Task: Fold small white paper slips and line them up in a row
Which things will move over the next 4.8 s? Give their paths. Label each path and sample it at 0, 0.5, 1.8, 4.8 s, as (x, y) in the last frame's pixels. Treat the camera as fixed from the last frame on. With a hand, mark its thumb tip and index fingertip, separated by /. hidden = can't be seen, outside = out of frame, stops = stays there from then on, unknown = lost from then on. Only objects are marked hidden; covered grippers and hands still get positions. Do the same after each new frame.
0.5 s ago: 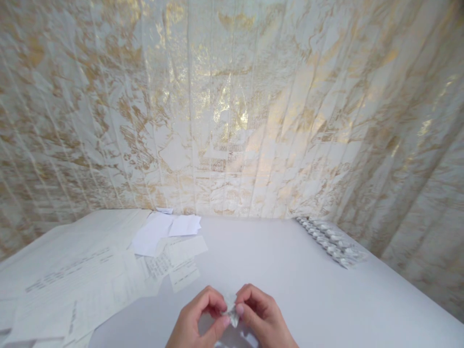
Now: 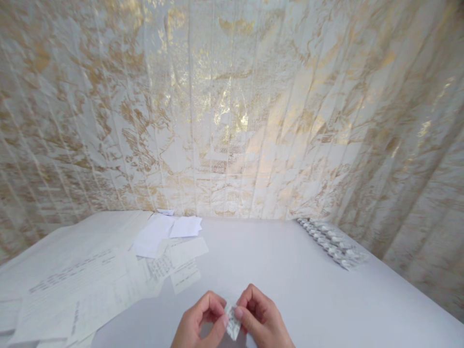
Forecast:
small folded white paper piece: (233, 321) (233, 319) (230, 308) (233, 313)
right hand: (236, 308)/(242, 316) (241, 305)/(238, 299) (236, 325)/(228, 313) (235, 309)/(236, 309)

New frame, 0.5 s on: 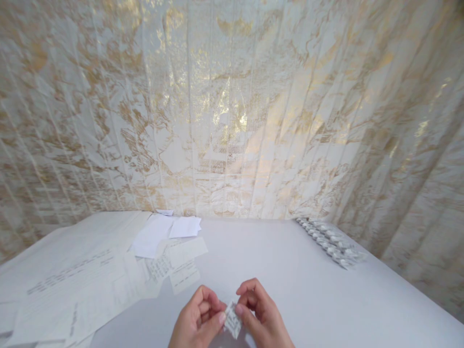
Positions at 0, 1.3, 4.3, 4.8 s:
small folded white paper piece: (232, 319) (229, 308) stops
right hand: (240, 305)/(237, 299) (235, 325)/(227, 313) (234, 308)/(235, 309) (230, 326)/(231, 315)

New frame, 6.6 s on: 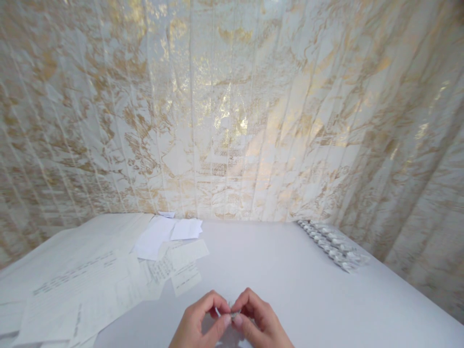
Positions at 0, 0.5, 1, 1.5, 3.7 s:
right hand: (236, 317)/(235, 318) (239, 311)/(237, 311) (240, 310)/(236, 307) (235, 312)/(233, 318) (235, 314)/(240, 312)

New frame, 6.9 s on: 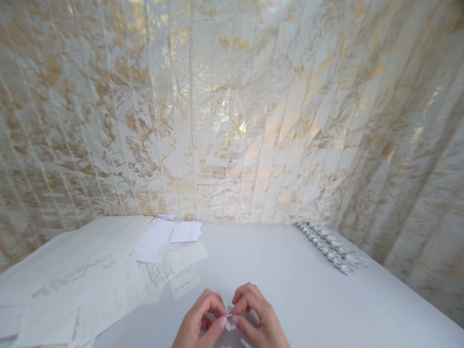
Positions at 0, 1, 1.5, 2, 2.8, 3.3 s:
small folded white paper piece: (230, 318) (230, 316) (228, 311) (233, 306) (230, 316) (231, 317)
left hand: (227, 312)/(221, 323) (233, 316)/(230, 326) (225, 305)/(224, 327) (225, 303)/(232, 312) (225, 322)/(220, 314) (222, 328)/(223, 314)
right hand: (231, 315)/(234, 321) (227, 321)/(231, 329) (231, 308)/(227, 326) (237, 299)/(231, 299) (242, 328)/(229, 302) (242, 323)/(231, 303)

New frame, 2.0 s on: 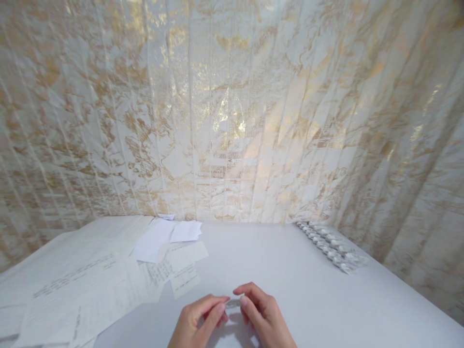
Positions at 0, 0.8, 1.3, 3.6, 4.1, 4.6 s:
small folded white paper piece: (233, 304) (230, 314) (230, 315) (363, 273) (354, 275) (354, 275)
left hand: (225, 302)/(232, 310) (225, 320)/(220, 313) (222, 326)/(223, 313) unknown
right hand: (237, 297)/(231, 298) (242, 326)/(229, 301) (242, 321)/(231, 302) (359, 270)/(361, 279) (356, 274)/(354, 277) (276, 273)/(268, 268)

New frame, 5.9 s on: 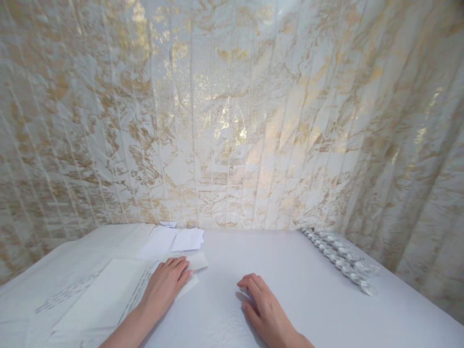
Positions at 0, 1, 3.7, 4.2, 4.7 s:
white paper slip with printed text: (181, 271) (185, 249) (231, 315) (232, 318) (231, 309)
left hand: (187, 270)/(190, 267) (187, 252)/(184, 266) unknown
right hand: (251, 306)/(237, 292) (252, 303)/(238, 280) (251, 329)/(235, 306) (257, 330)/(235, 314) (245, 339)/(232, 312)

